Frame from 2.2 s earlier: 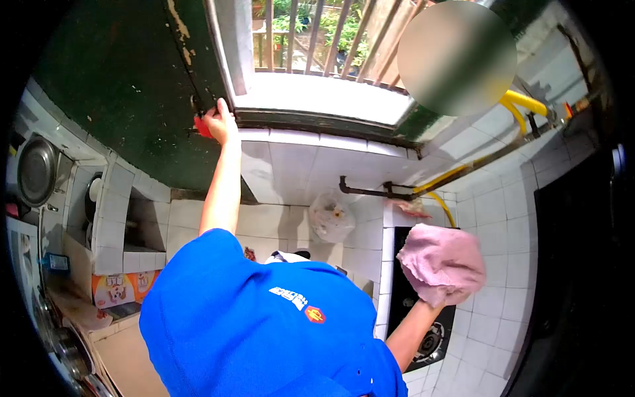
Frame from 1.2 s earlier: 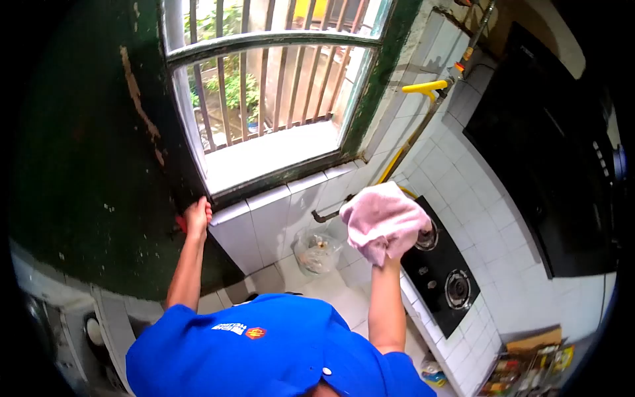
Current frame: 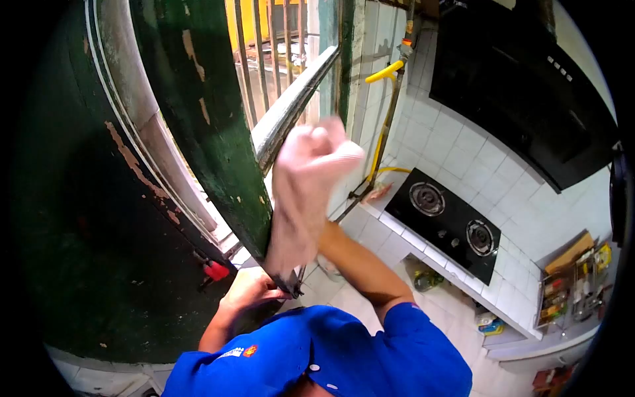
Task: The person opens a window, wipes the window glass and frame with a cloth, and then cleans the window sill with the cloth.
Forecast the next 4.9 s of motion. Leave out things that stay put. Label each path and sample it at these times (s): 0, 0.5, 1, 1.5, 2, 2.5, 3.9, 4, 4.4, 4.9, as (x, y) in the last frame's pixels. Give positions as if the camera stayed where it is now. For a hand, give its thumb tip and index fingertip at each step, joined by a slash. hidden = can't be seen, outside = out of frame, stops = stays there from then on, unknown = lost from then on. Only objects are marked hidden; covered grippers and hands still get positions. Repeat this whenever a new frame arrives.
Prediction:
pink cloth: (306, 189) (350, 106) (447, 198) (505, 279) (414, 292) (333, 243) (419, 143) (440, 145) (490, 152) (490, 157)
green-framed glass window sash: (293, 104) (298, 118) (370, 91) (424, 92) (442, 95) (459, 104) (455, 119) (452, 118) (447, 111) (440, 108)
left hand: (288, 295)/(287, 286) (312, 302)/(307, 290) (346, 305)/(344, 295) (390, 306)/(389, 291) (388, 295)/(396, 282) (357, 246)/(358, 237) (450, 159)/(448, 145) (464, 163)/(464, 145) (502, 157)/(509, 135) (502, 162)/(511, 139)
right hand: (287, 198)/(291, 157) (317, 115)/(334, 80) (354, 238)/(357, 215) (409, 267)/(410, 248) (404, 290)/(404, 271) (462, 262)/(462, 253) (481, 241)/(476, 223) (482, 241)/(477, 224) (482, 237)/(479, 222) (477, 239)/(479, 226)

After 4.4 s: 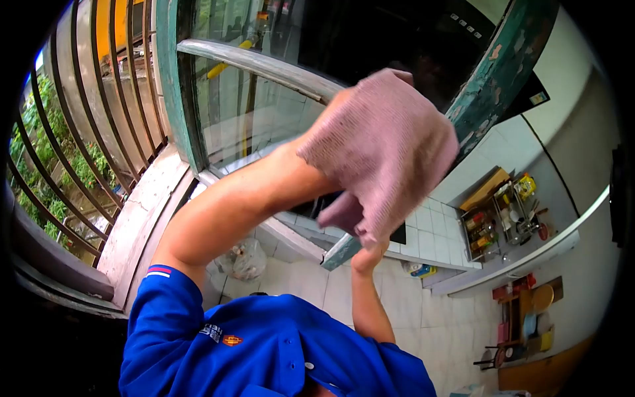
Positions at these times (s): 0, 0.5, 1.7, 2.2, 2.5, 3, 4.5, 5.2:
pink cloth: (385, 151) (387, 158) (169, 67) (380, 157) (350, 123) (183, 110) (275, 188) (236, 189)
green-framed glass window sash: (317, 87) (309, 85) (332, 88) (311, 85) (303, 73) (306, 80) (325, 74) (326, 73)
left hand: (404, 154)/(414, 123) (406, 163)/(417, 128) (202, 58)/(197, 55) (394, 146)/(401, 113) (357, 127)/(359, 107) (194, 70)/(198, 79) (276, 165)/(271, 148) (233, 177)/(230, 180)
right hand: (387, 231)/(378, 211) (381, 231)/(380, 213) (391, 235)/(377, 213) (410, 223)/(414, 195) (413, 201)/(416, 186) (412, 205)/(416, 187) (413, 203)/(426, 188) (413, 206)/(423, 187)

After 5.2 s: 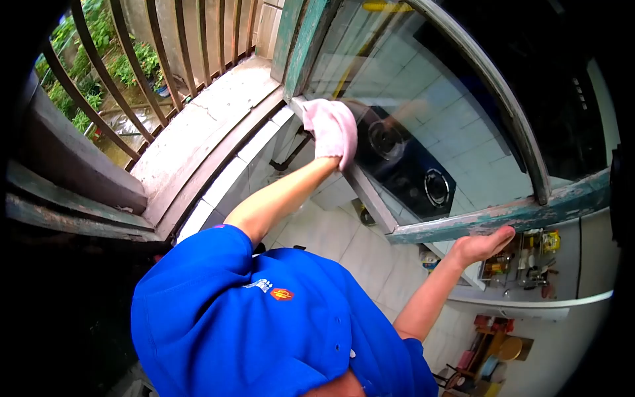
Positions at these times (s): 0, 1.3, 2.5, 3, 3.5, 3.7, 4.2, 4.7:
pink cloth: (332, 129) (399, 211) (432, 175) (469, 170) (420, 137) (388, 81) (367, 48) (376, 45)
green-framed glass window sash: (491, 77) (496, 133) (509, 117) (503, 103) (489, 83) (484, 77) (479, 68) (475, 66)
left hand: (334, 116)/(329, 117) (415, 218)/(419, 195) (447, 180)/(451, 165) (476, 183)/(499, 164) (433, 132)/(441, 104) (411, 75)/(405, 64) (393, 50)/(389, 35) (407, 40)/(395, 25)

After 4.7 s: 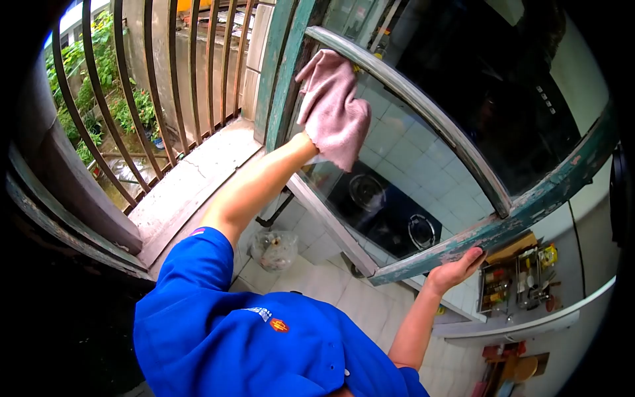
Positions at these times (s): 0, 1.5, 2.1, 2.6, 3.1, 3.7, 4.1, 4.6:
pink cloth: (332, 105) (358, 135) (416, 189) (442, 208) (345, 173) (312, 173) (315, 182) (343, 235)
green-framed glass window sash: (425, 107) (429, 112) (433, 117) (444, 125) (447, 125) (448, 123) (449, 124) (456, 145)
left hand: (358, 97)/(348, 84) (389, 122)/(392, 109) (420, 198)/(438, 178) (442, 235)/(467, 213) (360, 173)/(361, 164) (336, 182)/(336, 184) (341, 196)/(337, 202) (360, 253)/(365, 247)

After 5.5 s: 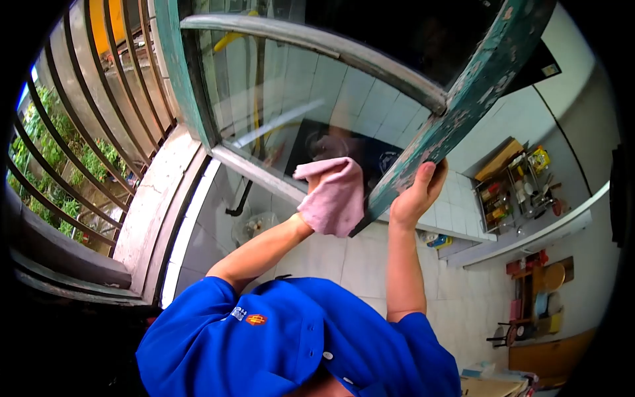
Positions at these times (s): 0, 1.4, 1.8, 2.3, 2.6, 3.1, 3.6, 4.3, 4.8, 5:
pink cloth: (332, 196) outside hidden hidden hidden outside outside outside outside outside
green-framed glass window sash: (327, 45) (329, 52) (343, 61) (347, 60) (330, 54) (317, 52) stops
left hand: (351, 202)/(352, 182) outside unknown

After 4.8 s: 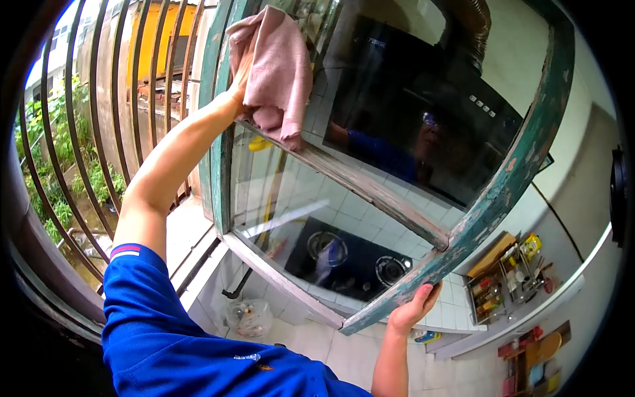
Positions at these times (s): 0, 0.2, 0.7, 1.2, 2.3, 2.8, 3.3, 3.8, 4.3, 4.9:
pink cloth: (275, 74) (269, 77) (299, 96) (335, 112) (463, 147) (483, 81) (435, 44) (308, 9) (304, 46) (379, 114)
green-framed glass window sash: (342, 177) (345, 181) (348, 179) (352, 185) (353, 185) (358, 190) (355, 185) (344, 174) (342, 173) (359, 181)
left hand: (287, 65)/(274, 28) (285, 71)/(268, 31) (307, 89)/(310, 48) (345, 116)/(357, 66) (483, 140)/(505, 92) (504, 74)/(521, 37) (444, 24)/outside outside (322, 33)/outside (406, 117)/(411, 60)
right hand: (431, 287)/(435, 269) (432, 287)/(434, 270) (431, 287)/(433, 269) (432, 287)/(433, 269) (430, 289)/(434, 271) (430, 290)/(433, 272) (430, 292)/(432, 274) (430, 292)/(435, 273) (432, 290)/(435, 275) (470, 280)/(459, 255)

